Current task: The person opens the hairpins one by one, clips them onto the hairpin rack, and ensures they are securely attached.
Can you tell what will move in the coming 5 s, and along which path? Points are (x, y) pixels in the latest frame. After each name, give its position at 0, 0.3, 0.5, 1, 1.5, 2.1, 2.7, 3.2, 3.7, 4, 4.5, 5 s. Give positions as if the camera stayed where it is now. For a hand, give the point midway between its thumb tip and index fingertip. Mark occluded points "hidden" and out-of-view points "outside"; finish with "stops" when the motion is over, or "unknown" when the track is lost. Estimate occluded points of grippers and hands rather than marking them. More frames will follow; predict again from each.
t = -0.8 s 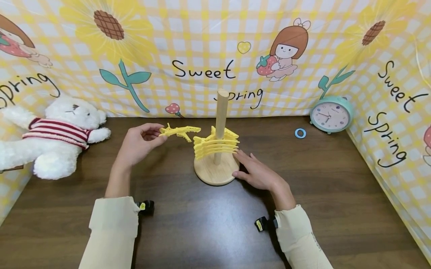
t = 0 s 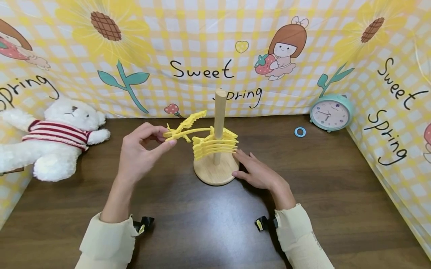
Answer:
yellow plastic hair clip: (186, 129) (197, 133) (203, 133) (211, 134) (213, 135) stops
left hand: (166, 138) (174, 140) (181, 138) (191, 139) (193, 139) (193, 140) (192, 138) (175, 124) (164, 119) (163, 120) (162, 124) (161, 130)

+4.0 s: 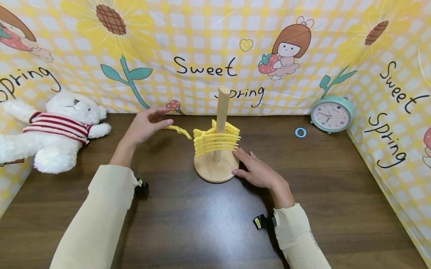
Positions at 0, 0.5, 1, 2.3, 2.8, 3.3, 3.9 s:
yellow plastic hair clip: (178, 129) (178, 129) (178, 129) (183, 121) (186, 113) (190, 118) (203, 127)
left hand: (165, 117) (163, 121) (162, 127) (165, 121) (164, 117) (164, 122) (176, 135)

